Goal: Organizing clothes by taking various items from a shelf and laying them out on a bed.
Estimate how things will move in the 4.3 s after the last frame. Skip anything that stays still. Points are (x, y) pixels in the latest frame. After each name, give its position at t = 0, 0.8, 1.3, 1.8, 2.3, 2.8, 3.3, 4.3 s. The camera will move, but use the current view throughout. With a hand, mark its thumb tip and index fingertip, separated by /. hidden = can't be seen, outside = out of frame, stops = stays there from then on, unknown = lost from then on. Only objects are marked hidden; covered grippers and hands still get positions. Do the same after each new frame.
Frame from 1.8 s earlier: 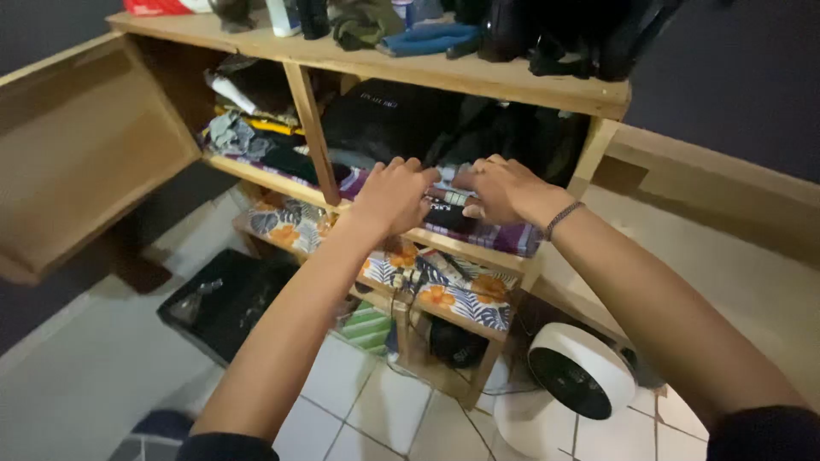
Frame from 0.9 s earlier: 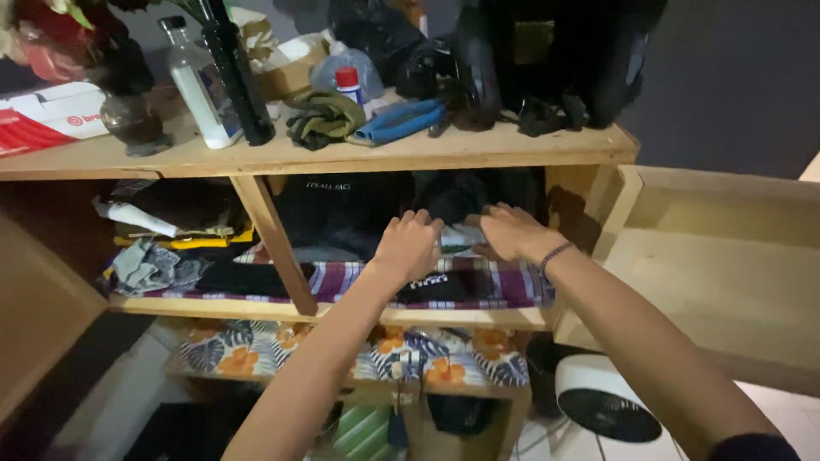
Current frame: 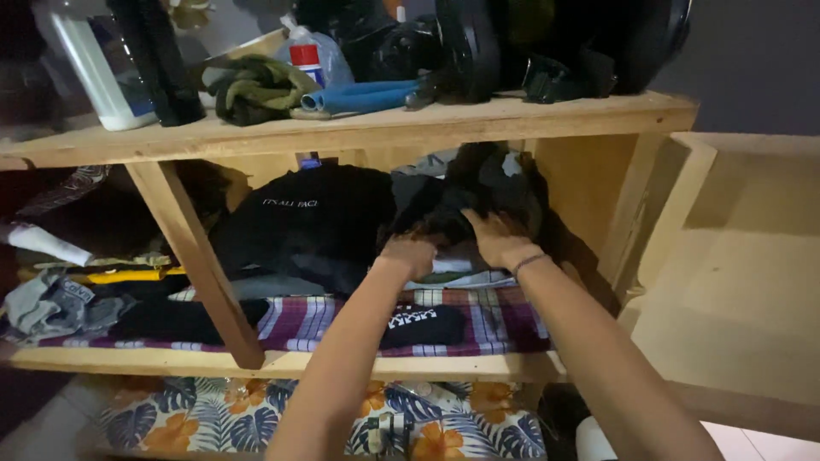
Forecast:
folded black and grey clothes: (459, 205) (459, 203) (457, 210) (454, 213) (456, 213) (460, 205) (437, 209) (247, 397)
left hand: (431, 260)/(435, 248) (427, 222)/(436, 194) (440, 247)/(446, 216) (452, 240)/(440, 230) (458, 248)/(440, 206) (431, 205)/(440, 179) (409, 232)/(432, 214) (52, 345)/(133, 263)
right hand: (485, 236)/(465, 209) (498, 207)/(487, 197) (495, 251)/(469, 213) (487, 217)/(473, 206) (485, 211)/(471, 195) (487, 177)/(487, 164) (483, 216)/(478, 205) (328, 254)/(297, 235)

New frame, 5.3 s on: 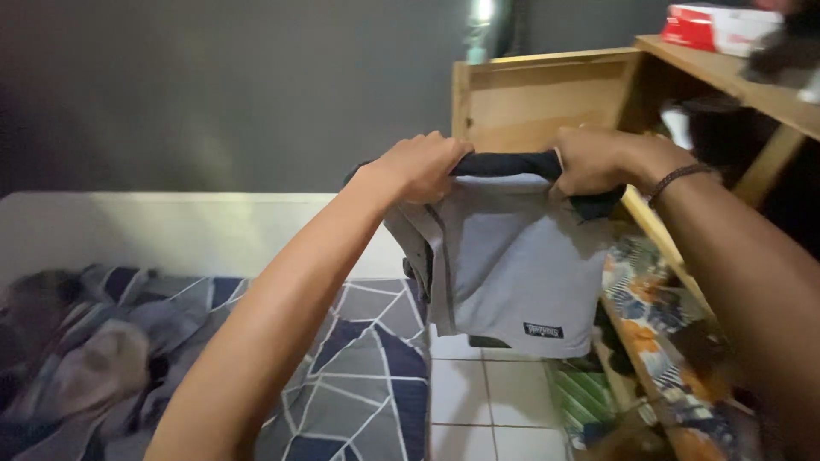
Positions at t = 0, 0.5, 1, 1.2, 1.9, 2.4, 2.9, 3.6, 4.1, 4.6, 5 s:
folded black and grey clothes: (506, 246) (332, 294) (183, 313) (169, 313) (144, 292) (191, 335) (228, 317) (247, 334) (246, 344) stops
left hand: (440, 186)/(464, 162) (234, 233)/(249, 215) (63, 265)/(90, 243) (69, 273)/(95, 243) (91, 264)/(108, 250) (159, 313)/(171, 307) (205, 309)/(209, 302) (216, 379)/(227, 358) (212, 352)/(223, 327) (202, 290)/(219, 266) (201, 263)/(230, 238)
right hand: (558, 203)/(563, 179) (360, 242)/(361, 223) (193, 268)/(191, 244) (167, 271)/(169, 247) (152, 271)/(167, 256) (196, 318)/(207, 313) (240, 296)/(238, 291) (251, 378)/(252, 355) (242, 344)/(247, 322) (201, 302)/(230, 264) (181, 299)/(224, 243)

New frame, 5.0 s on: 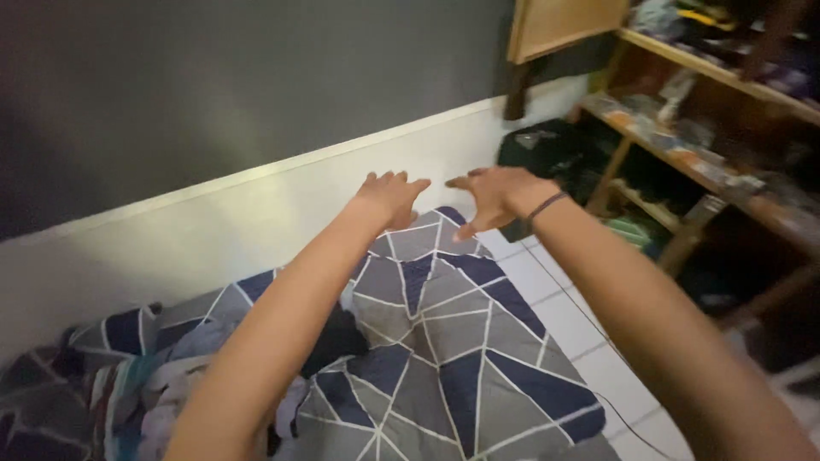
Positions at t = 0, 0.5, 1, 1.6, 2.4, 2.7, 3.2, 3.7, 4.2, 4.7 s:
left hand: (412, 219)/(428, 182) (672, 219)/(710, 174) outside outside outside outside outside outside outside outside
right hand: (462, 245)/(451, 181) (789, 275)/(780, 175) outside outside outside outside outside outside outside outside

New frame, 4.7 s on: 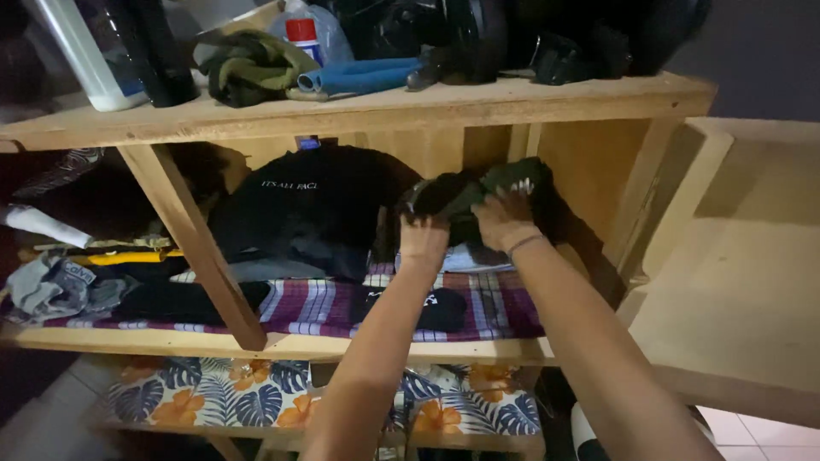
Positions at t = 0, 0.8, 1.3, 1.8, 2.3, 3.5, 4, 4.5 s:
folded green printed shirt and denim shorts: (468, 205) (475, 205) (466, 203) (448, 276) outside hidden hidden hidden
left hand: (439, 234)/(440, 227) (441, 236)/(450, 202) (424, 216)/(421, 216) (397, 253)/(400, 243) outside unknown
right hand: (492, 228)/(481, 216) (507, 217)/(497, 201) (494, 202)/(481, 174) (497, 233)/(474, 206) (571, 393)/(530, 307) unknown

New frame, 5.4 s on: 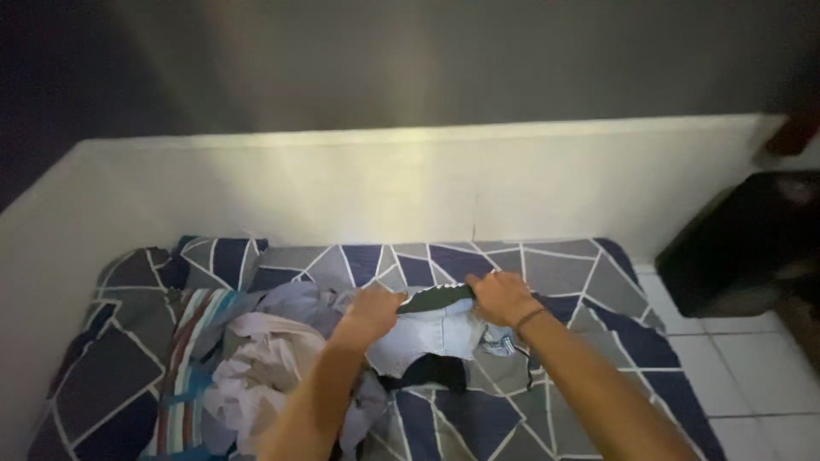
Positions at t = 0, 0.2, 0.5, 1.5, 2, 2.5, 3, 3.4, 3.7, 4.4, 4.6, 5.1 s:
folded green printed shirt and denim shorts: (433, 325) (431, 329) (424, 302) (421, 330) stops
left hand: (392, 311)/(403, 301) (395, 313)/(402, 308) (393, 312)/(395, 301) (414, 326)/(420, 289) (524, 261)/(546, 219) outside unknown
right hand: (475, 310)/(472, 282) (473, 313)/(471, 295) (460, 307)/(454, 287) (466, 313)/(461, 271) (612, 260)/(602, 182) unknown

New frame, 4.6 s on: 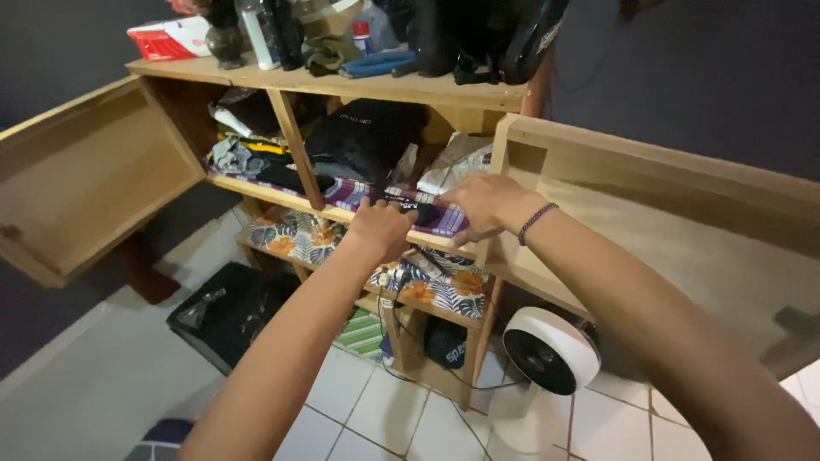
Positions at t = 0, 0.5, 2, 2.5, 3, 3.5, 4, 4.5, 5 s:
folded white and blue clothes: (459, 164) (459, 164) (483, 154) (476, 161) (435, 179) (408, 212) (334, 343) outside hidden
left hand: (409, 250)/(411, 217) (410, 215)/(419, 190) (465, 167)/(469, 158) (458, 157)/(463, 149) (413, 157)/(422, 144) (364, 175)/(371, 165) (262, 341)/(257, 301) outside unknown
right hand: (455, 250)/(440, 200) (459, 209)/(461, 196) (493, 183)/(496, 171) (498, 166)/(501, 168) (466, 163)/(471, 161) (451, 197)/(454, 171) (361, 282)/(344, 257) outside unknown

